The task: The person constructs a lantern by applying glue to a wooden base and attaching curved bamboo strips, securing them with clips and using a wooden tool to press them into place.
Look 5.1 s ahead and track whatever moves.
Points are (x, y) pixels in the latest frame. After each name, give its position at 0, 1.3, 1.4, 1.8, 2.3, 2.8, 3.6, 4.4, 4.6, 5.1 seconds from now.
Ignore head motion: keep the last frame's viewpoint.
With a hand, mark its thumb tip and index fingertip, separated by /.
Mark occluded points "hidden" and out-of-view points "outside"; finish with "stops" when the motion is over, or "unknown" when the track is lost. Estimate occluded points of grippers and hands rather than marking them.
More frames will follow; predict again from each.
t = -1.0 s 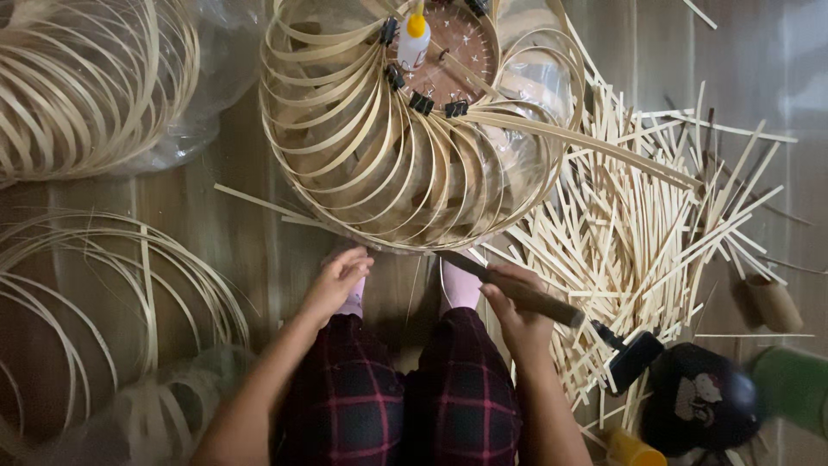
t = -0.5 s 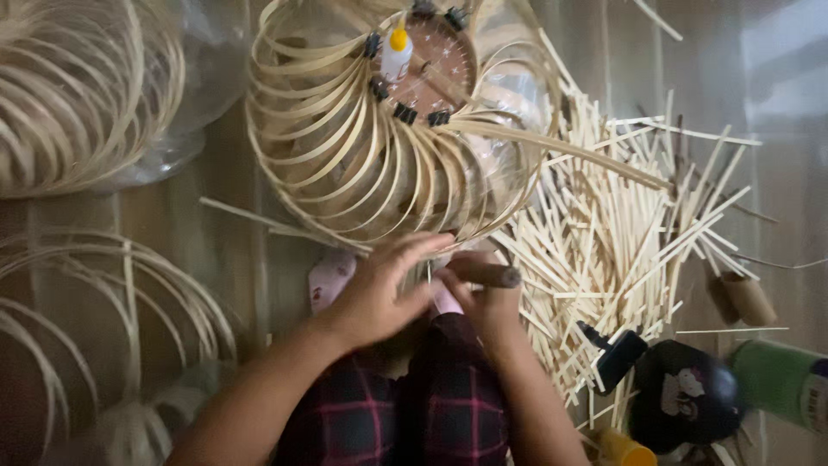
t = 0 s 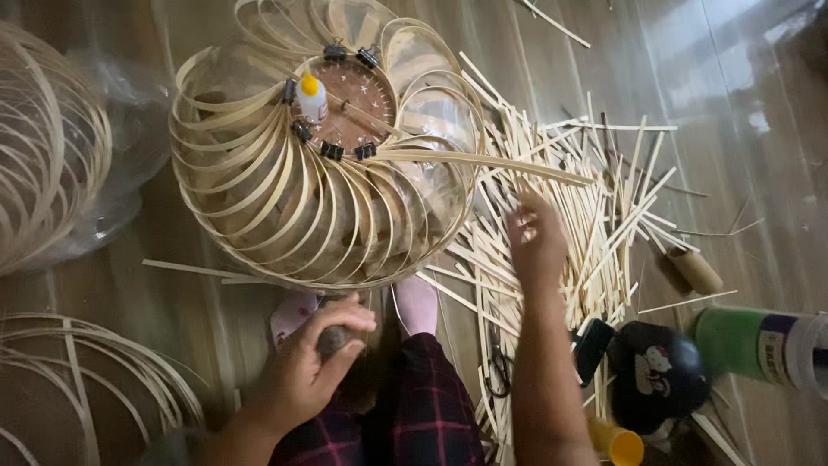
wooden-handled knife: (336, 342) (308, 335) (309, 335) (315, 335) (320, 334) (380, 334) (451, 292) (396, 316) (397, 314) (395, 306)
long flat bamboo strip: (489, 163) (421, 202) stops
long flat bamboo strip: (492, 158) (492, 158) (492, 158) (492, 158) (492, 158) (492, 158) (492, 158) (473, 164) (445, 164) (432, 187)
left hand: (364, 343)/(364, 323) (343, 334)/(338, 314) (343, 336)/(339, 315) (347, 335)/(342, 314) (352, 334)/(348, 312) (410, 344)/(415, 320) (367, 308)/(368, 274) (432, 304)/(442, 298) (429, 298)/(441, 290) (421, 281)/(433, 269)
right hand: (504, 218)/(513, 203) (412, 281)/(416, 277) (413, 280)/(415, 277) (408, 280)/(411, 277) (404, 283)/(409, 280) (406, 321)/(408, 294) (414, 292)/(415, 283) (523, 198)/(542, 175) (514, 220)/(519, 214) (421, 265)/(424, 260)

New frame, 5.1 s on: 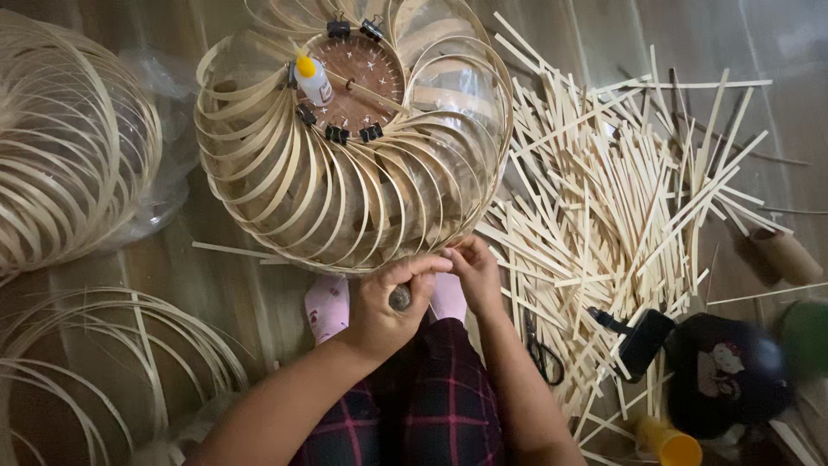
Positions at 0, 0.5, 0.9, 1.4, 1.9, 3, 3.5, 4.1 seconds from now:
wooden-handled knife: (400, 298) (408, 301) (404, 311) (435, 320) (499, 257) (494, 275) (486, 301) (447, 266)
left hand: (430, 273)/(442, 260) (440, 280)/(454, 270) (445, 294)/(458, 285) (468, 308)/(475, 272) (406, 315)/(405, 288) (395, 297)/(427, 259) (396, 286)/(422, 258) (410, 281)/(412, 252)
right hand: (449, 250)/(452, 246) (444, 248)/(449, 244) (441, 266)/(450, 255) (417, 305)/(423, 274) (467, 262)/(468, 257) (460, 269)/(467, 262) (457, 293)/(461, 283) (435, 275)/(439, 261)

